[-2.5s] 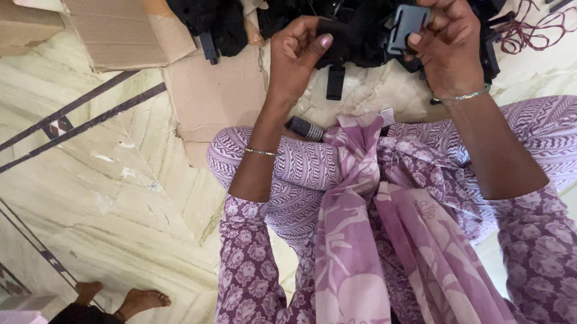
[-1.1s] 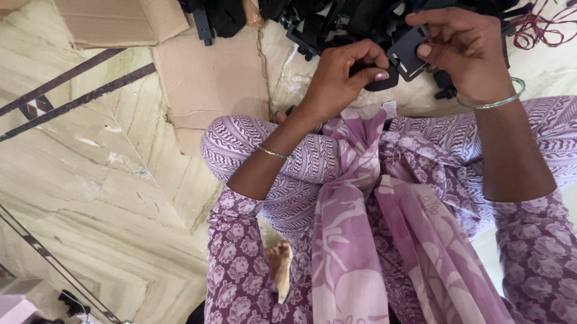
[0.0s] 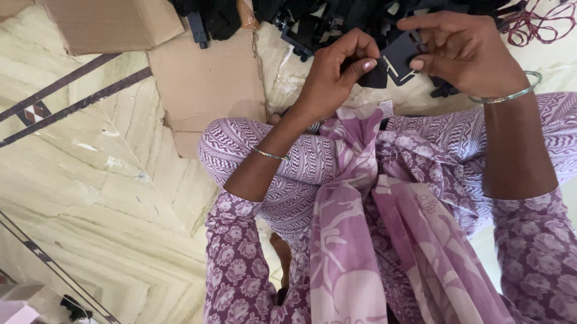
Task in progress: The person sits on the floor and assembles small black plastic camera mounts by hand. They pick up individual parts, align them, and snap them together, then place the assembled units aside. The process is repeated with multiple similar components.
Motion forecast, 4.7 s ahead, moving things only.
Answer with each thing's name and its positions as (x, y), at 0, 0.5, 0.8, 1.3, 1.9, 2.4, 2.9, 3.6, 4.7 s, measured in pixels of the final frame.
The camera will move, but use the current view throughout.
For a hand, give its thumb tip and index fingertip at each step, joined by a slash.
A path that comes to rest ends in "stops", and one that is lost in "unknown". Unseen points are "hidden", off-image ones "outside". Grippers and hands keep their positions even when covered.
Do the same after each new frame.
black plastic slotted mount plate: (404, 57) (408, 47) (404, 51) (410, 33) (404, 30) (404, 29) (404, 30) (413, 33) (403, 37)
black elastic strap: (373, 74) (378, 73) (375, 71) (369, 62) (360, 42) (359, 42) (358, 46) (373, 55) (372, 62)
left hand: (375, 63)/(372, 57) (376, 66)/(370, 58) (376, 64)/(369, 56) (371, 57)/(370, 49) (369, 41)/(362, 29) (365, 34)/(360, 27) (362, 33)/(358, 32) (377, 51)/(376, 47) (384, 61)/(376, 58)
right hand: (411, 63)/(407, 32) (415, 54)/(415, 20) (413, 59)/(412, 17) (418, 44)/(432, 15) (404, 45)/outside (403, 47)/outside (401, 46)/(423, 4) (410, 40)/outside (399, 63)/outside

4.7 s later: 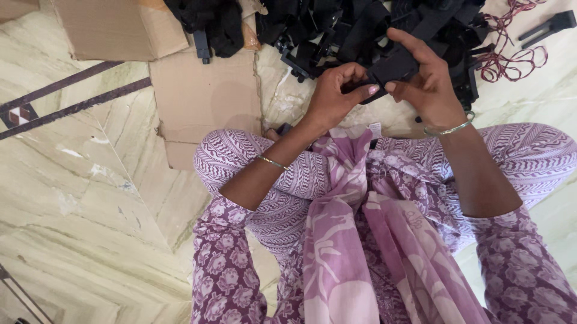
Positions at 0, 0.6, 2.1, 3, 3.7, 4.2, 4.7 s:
black plastic slotted mount plate: (394, 68) (402, 59) (395, 64) (397, 67) (394, 68) (389, 71) (387, 71)
left hand: (376, 88)/(369, 85) (363, 70)/(364, 65) (362, 73)/(360, 70) (361, 70)/(346, 79) (362, 75)/(344, 83) (366, 84)/(343, 60) (368, 83)/(355, 58)
right hand: (390, 90)/(391, 38) (394, 79)/(411, 29) (380, 80)/(407, 35) (377, 80)/(410, 48) (374, 81)/(406, 48) (375, 87)/(395, 44) (376, 86)/(393, 46)

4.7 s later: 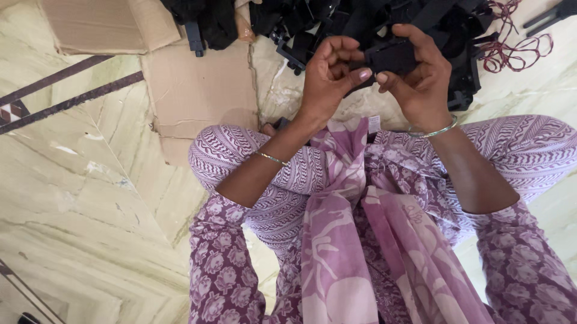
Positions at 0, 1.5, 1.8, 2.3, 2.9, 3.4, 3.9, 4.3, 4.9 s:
black plastic slotted mount plate: (390, 59) (373, 58) (372, 61) (370, 66) (370, 64) (368, 74) (380, 58) (399, 57) (398, 70)
black elastic strap: (360, 76) (375, 87) (381, 85) (385, 90) (387, 84) (387, 86) (379, 92) (369, 79) (369, 85)
left hand: (370, 72)/(356, 44) (370, 62)/(365, 56) (367, 64)/(359, 58) (369, 66)/(357, 59) (366, 68)/(354, 64) (373, 79)/(358, 73) (376, 72)/(371, 40) (376, 73)/(370, 71) (377, 86)/(374, 78)
right hand: (378, 75)/(397, 31) (382, 71)/(387, 56) (387, 65)/(393, 53) (384, 77)/(393, 51) (393, 72)/(401, 52) (389, 76)/(412, 56) (385, 77)/(399, 79) (393, 71)/(394, 58) (387, 79)/(406, 69)

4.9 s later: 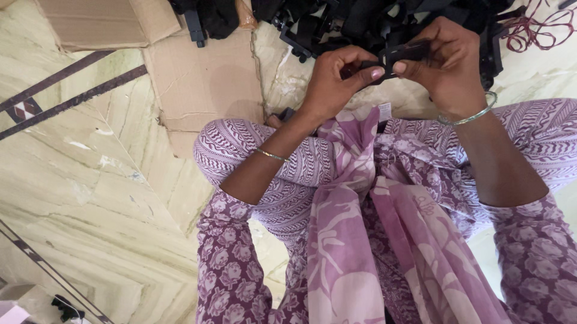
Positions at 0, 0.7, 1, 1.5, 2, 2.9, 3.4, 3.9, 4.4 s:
black plastic slotted mount plate: (404, 55) (400, 67) (395, 70) (407, 53) (397, 69) (399, 60) (396, 66) (388, 58) (350, 36)
black elastic strap: (373, 72) (369, 84) (364, 81) (368, 66) (364, 87) (362, 73) (365, 84) (358, 76) (334, 65)
left hand: (382, 73)/(378, 64) (379, 83)/(375, 80) (379, 82)/(374, 78) (374, 60)/(376, 57) (377, 84)/(365, 85) (375, 69)/(369, 71) (375, 82)/(363, 83) (378, 74)/(369, 69) (341, 59)/(333, 48)
right hand: (392, 66)/(412, 53) (390, 79)/(411, 64) (382, 80)/(402, 73) (397, 53)/(422, 51) (386, 70)/(409, 65) (391, 61)/(407, 52) (388, 68)/(405, 62) (389, 65)/(398, 52) (383, 44)/(378, 36)

